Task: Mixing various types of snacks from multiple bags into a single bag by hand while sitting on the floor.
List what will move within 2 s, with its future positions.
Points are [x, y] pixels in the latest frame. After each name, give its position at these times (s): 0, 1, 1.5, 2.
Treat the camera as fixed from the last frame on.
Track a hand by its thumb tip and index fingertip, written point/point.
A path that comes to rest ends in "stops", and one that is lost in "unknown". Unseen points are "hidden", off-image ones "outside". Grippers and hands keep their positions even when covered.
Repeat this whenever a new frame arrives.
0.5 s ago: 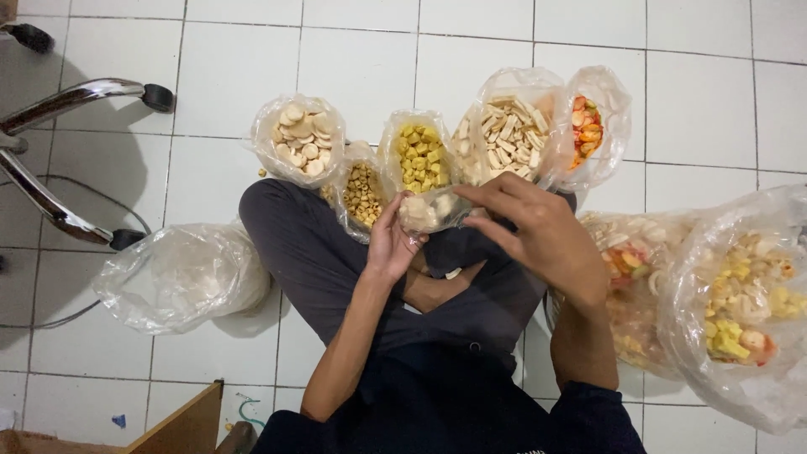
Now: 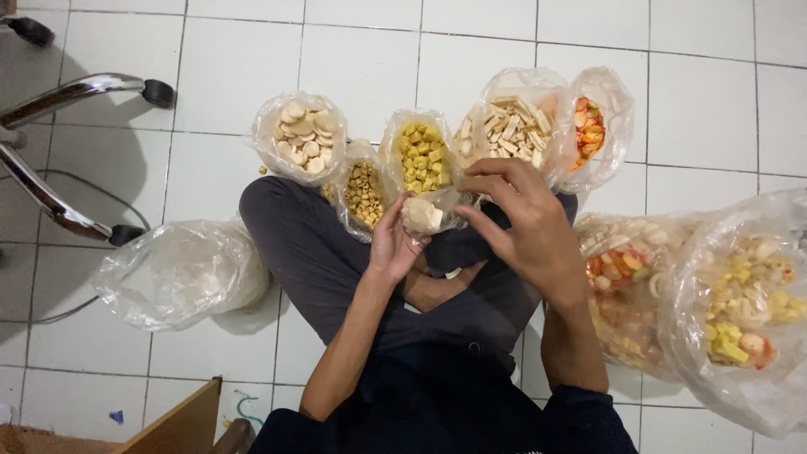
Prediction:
right hand: [457, 214]/[455, 191] [446, 247]/[451, 225] [451, 239]/[452, 224] [511, 155]/[500, 142]

